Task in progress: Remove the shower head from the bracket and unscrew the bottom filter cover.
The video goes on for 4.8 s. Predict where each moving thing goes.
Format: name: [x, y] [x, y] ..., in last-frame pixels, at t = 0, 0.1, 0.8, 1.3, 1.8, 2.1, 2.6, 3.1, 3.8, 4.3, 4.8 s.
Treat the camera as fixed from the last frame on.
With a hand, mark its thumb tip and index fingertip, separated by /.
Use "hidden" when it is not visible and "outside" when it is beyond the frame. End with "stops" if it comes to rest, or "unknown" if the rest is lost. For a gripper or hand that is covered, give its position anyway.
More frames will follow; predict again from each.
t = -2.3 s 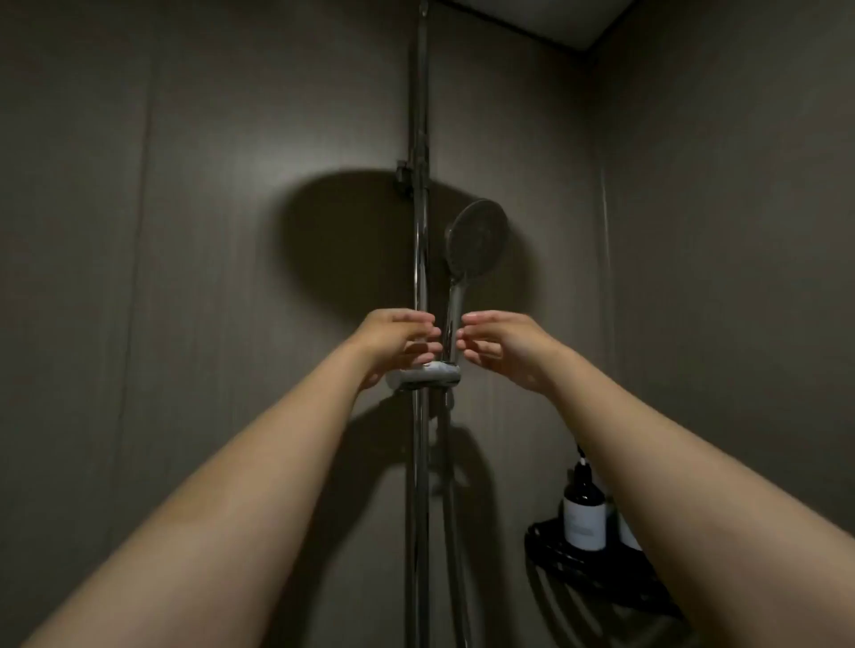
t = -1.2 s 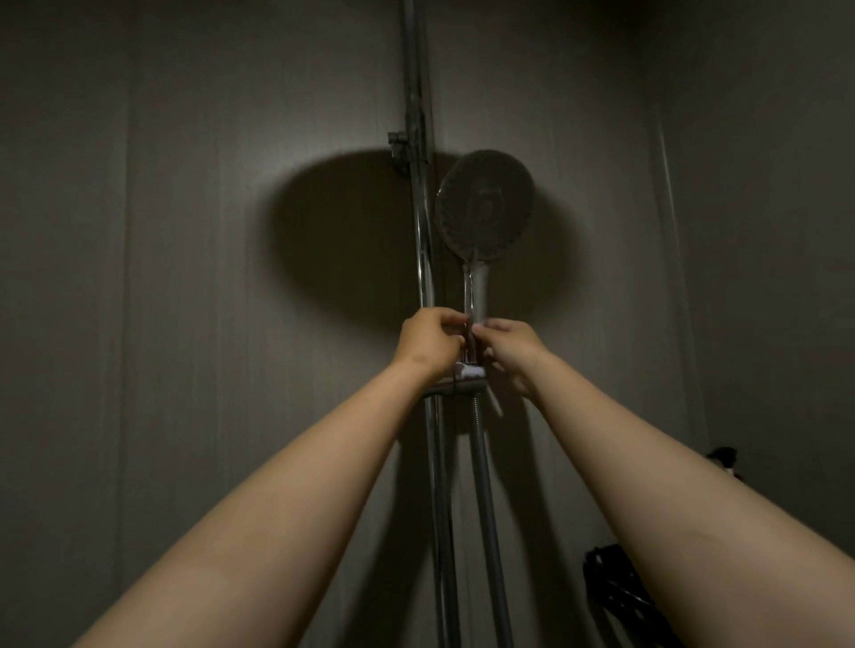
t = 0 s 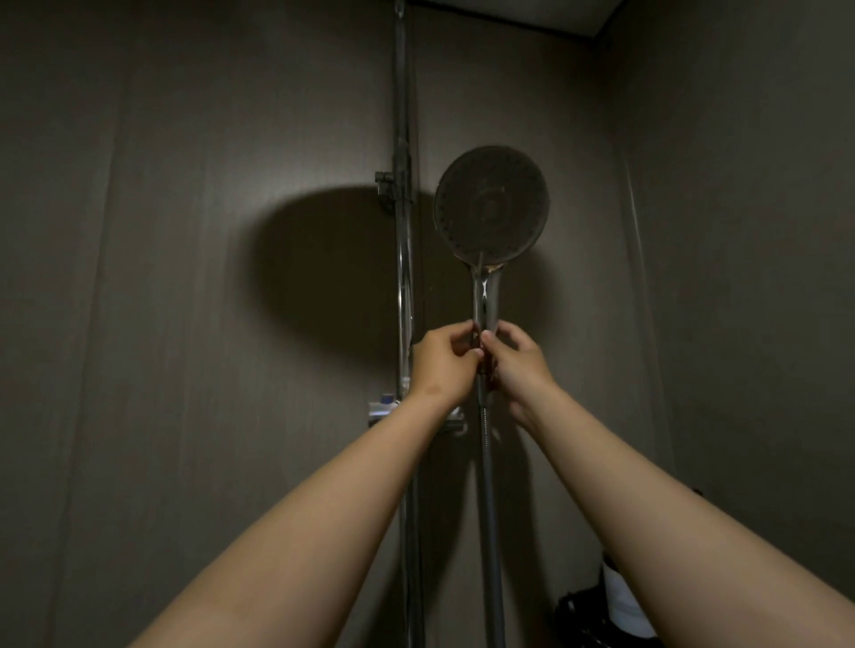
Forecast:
round chrome shower head: [489, 227] [499, 242] [503, 437] hidden hidden hidden hidden hidden hidden hidden hidden
flexible metal shower hose: [489, 534] [500, 545] outside hidden hidden hidden hidden hidden hidden hidden hidden
left hand: [478, 355]/[471, 324] [489, 369]/[483, 338] outside/[494, 592] unknown
right hand: [483, 335]/[488, 321] [491, 350]/[497, 337] [515, 622]/[538, 579] unknown

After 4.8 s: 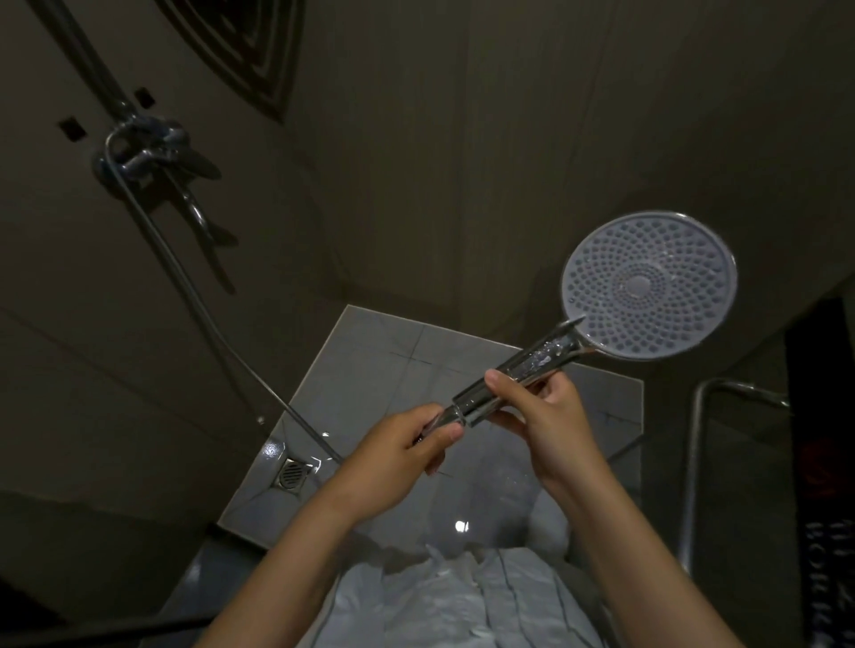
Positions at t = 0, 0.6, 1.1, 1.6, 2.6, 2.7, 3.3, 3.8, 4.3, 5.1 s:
round chrome shower head: [624, 299] [652, 299] [662, 298] [668, 298] [654, 302] [653, 302] [646, 304] [650, 302] [653, 300] [661, 297]
flexible metal shower hose: [240, 361] [257, 340] [254, 346] [262, 337] [252, 345] [251, 342] [249, 351] [250, 347] [252, 346] [255, 342]
left hand: [461, 423]/[447, 451] [469, 426]/[449, 417] [471, 415]/[464, 417] [471, 403]/[461, 425] [475, 426]/[457, 418] [474, 429]/[447, 421] [464, 417]/[458, 423] [454, 406]/[449, 432] [463, 413]/[452, 424] [468, 407]/[450, 421]
right hand: [487, 373]/[500, 368] [501, 364]/[513, 357] [511, 363]/[521, 353] [521, 358]/[533, 351] [512, 365]/[525, 357] [510, 365]/[524, 357] [505, 368]/[519, 358] [507, 367]/[521, 358] [510, 364]/[525, 355] [517, 360]/[531, 350]

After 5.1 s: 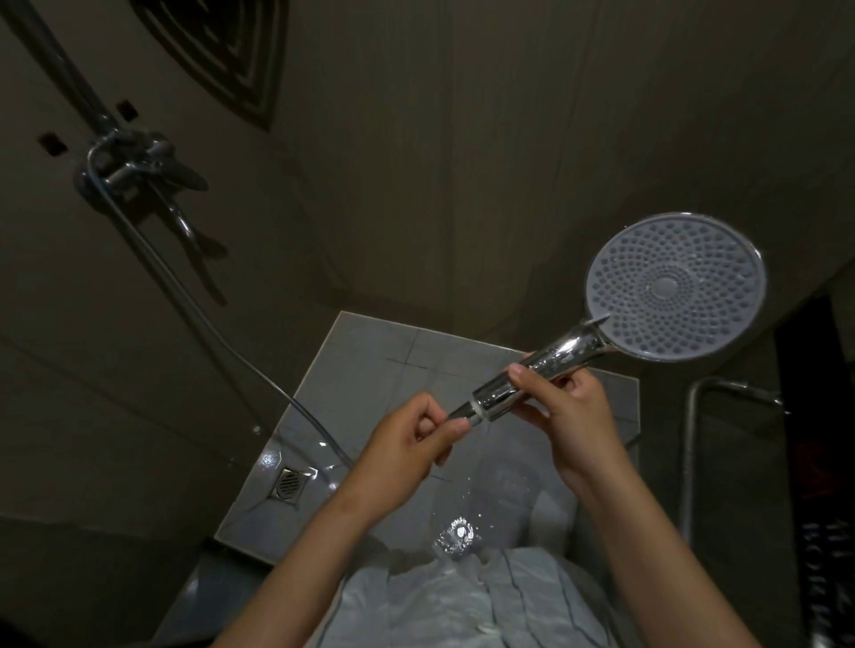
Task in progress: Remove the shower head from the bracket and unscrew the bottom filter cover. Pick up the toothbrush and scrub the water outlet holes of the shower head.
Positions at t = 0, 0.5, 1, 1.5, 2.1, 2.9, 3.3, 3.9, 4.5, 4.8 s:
round chrome shower head: [651, 302] [654, 301] [666, 263] [615, 203] [539, 120] [280, 14] [226, 18] outside outside outside
flexible metal shower hose: [240, 359] [238, 361] [237, 356] [250, 356] [243, 345] [151, 247] [133, 240] [146, 168] [253, 39] [253, 50]
left hand: [461, 418]/[443, 433] [473, 429]/[449, 429] [395, 377]/[413, 414] [497, 370]/[472, 335] [485, 304]/[469, 261] [304, 162]/[300, 136] [264, 149]/[249, 126] [255, 66]/[247, 42] outside outside
right hand: [509, 368]/[523, 358] [509, 366]/[521, 356] [513, 350]/[527, 332] [500, 326]/[508, 311] [458, 274]/[467, 236] [265, 147]/[271, 108] [233, 137]/[235, 102] [236, 63]/[233, 15] outside outside

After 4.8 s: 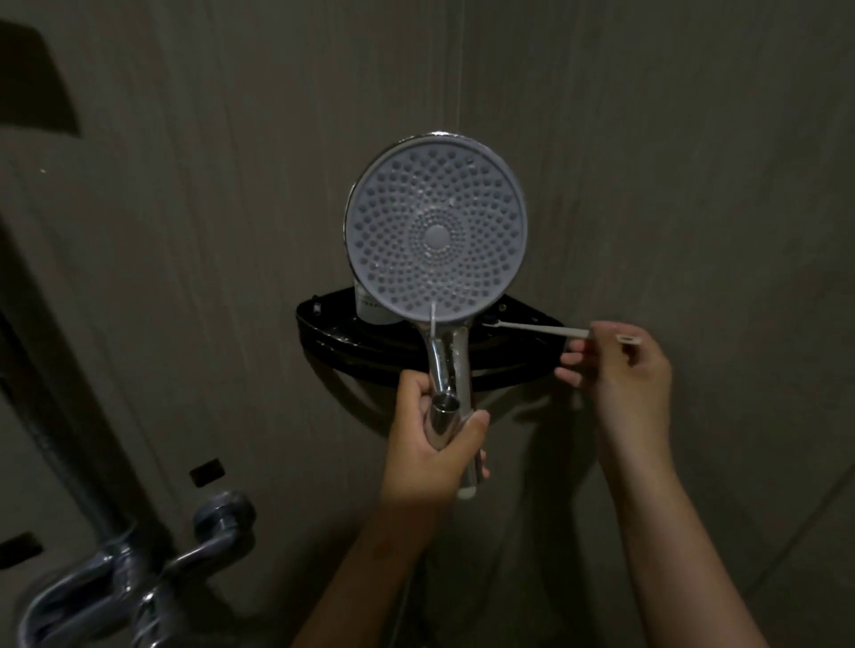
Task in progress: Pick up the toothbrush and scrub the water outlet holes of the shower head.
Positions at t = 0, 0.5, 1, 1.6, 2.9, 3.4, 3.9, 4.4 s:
round chrome shower head: [437, 257] [400, 323] [313, 479] [266, 639] [323, 643] [310, 631] [299, 612] [289, 600]
flexible metal shower hose: [405, 601] outside outside outside outside outside outside outside
white toothbrush: [561, 331] [582, 361] [446, 570] outside outside outside outside [317, 628]
left hand: [482, 412]/[459, 394] [451, 477]/[432, 470] outside outside outside outside outside outside
right hand: [603, 324]/[589, 323] [632, 397]/[628, 392] outside outside outside outside outside outside

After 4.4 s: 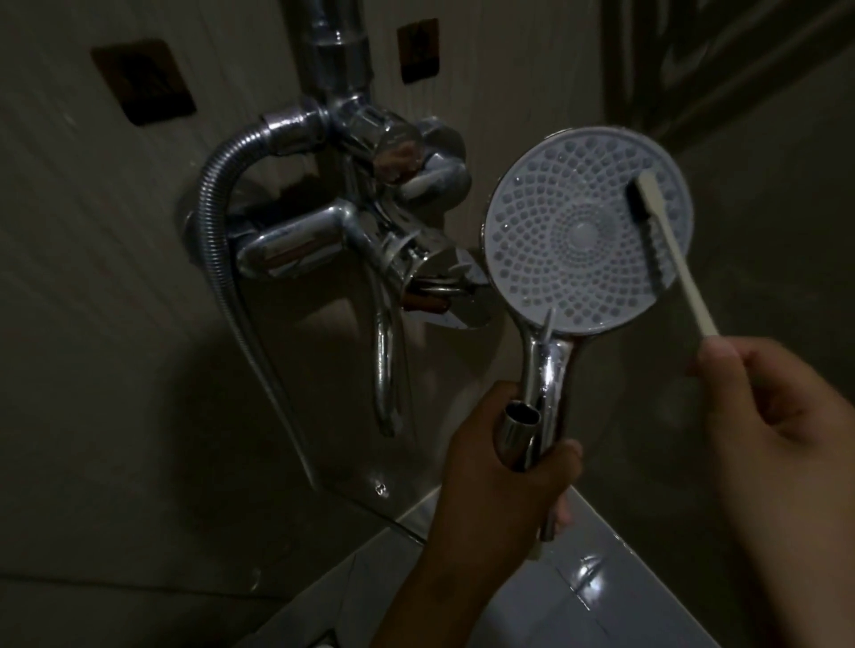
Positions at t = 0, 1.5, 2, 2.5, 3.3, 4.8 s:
round chrome shower head: [578, 255] [630, 267] [628, 274] [619, 278] [612, 304] [612, 328]
flexible metal shower hose: [317, 485] [338, 500] [348, 508] [346, 515] [349, 518] [357, 523]
white toothbrush: [680, 263] [796, 303] [751, 332] [721, 350] outside [768, 472]
left hand: [578, 439]/[562, 433] [635, 463]/[611, 463] [636, 469]/[606, 465] [627, 477]/[608, 479] [629, 508]/[603, 498] [641, 522]/[617, 517]
right hand: [703, 339]/[665, 369] [805, 392]/[749, 414] [779, 411]/[738, 438] [779, 454]/[717, 464] outside/[819, 515] [787, 559]/[749, 576]

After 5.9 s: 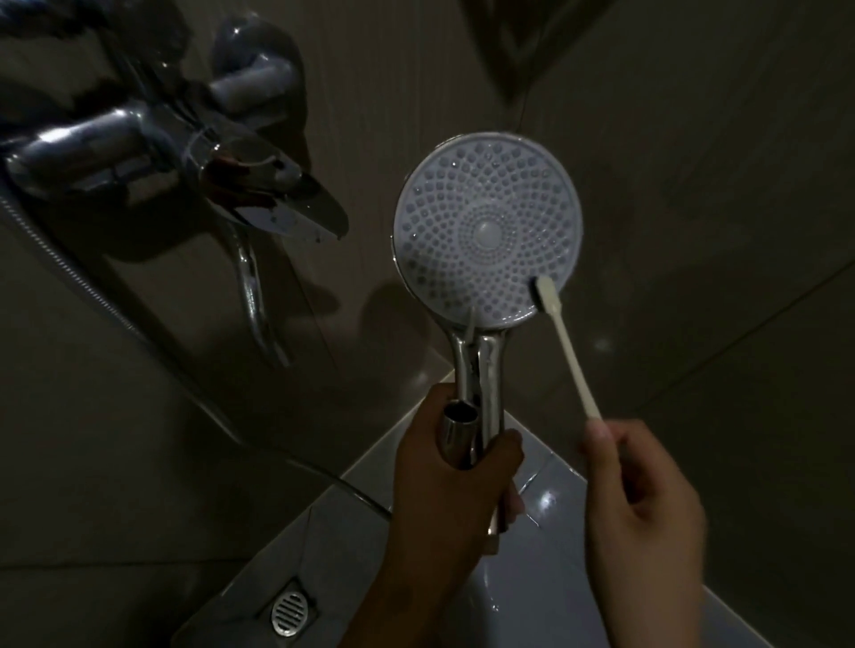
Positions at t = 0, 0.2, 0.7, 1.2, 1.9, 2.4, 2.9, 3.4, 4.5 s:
round chrome shower head: [485, 257] [478, 264] [481, 282] [501, 288] [510, 294] [521, 296] [539, 307] [526, 315] [519, 312]
flexible metal shower hose: [240, 440] [238, 446] [233, 445] [235, 452] [239, 460] [235, 462] [237, 464] [228, 473] [226, 473]
white toothbrush: [570, 357] [609, 371] [515, 400] [528, 353] [505, 376] [544, 335] [532, 336] [504, 353] [497, 317]
left hand: [514, 427]/[500, 426] [515, 435]/[498, 431] [501, 447]/[485, 437] [509, 455]/[497, 443] [527, 465]/[513, 456] [525, 470]/[510, 463] [519, 485]/[510, 489] [523, 494]/[517, 496] [509, 491]/[505, 484]
right hand: [590, 422]/[564, 439] [620, 430]/[587, 456] [548, 452]/[535, 487] [558, 412]/[545, 449] [533, 435]/[506, 475] [576, 402]/[552, 448] [565, 405]/[547, 468] [546, 418]/[524, 470] [529, 383]/[514, 440]

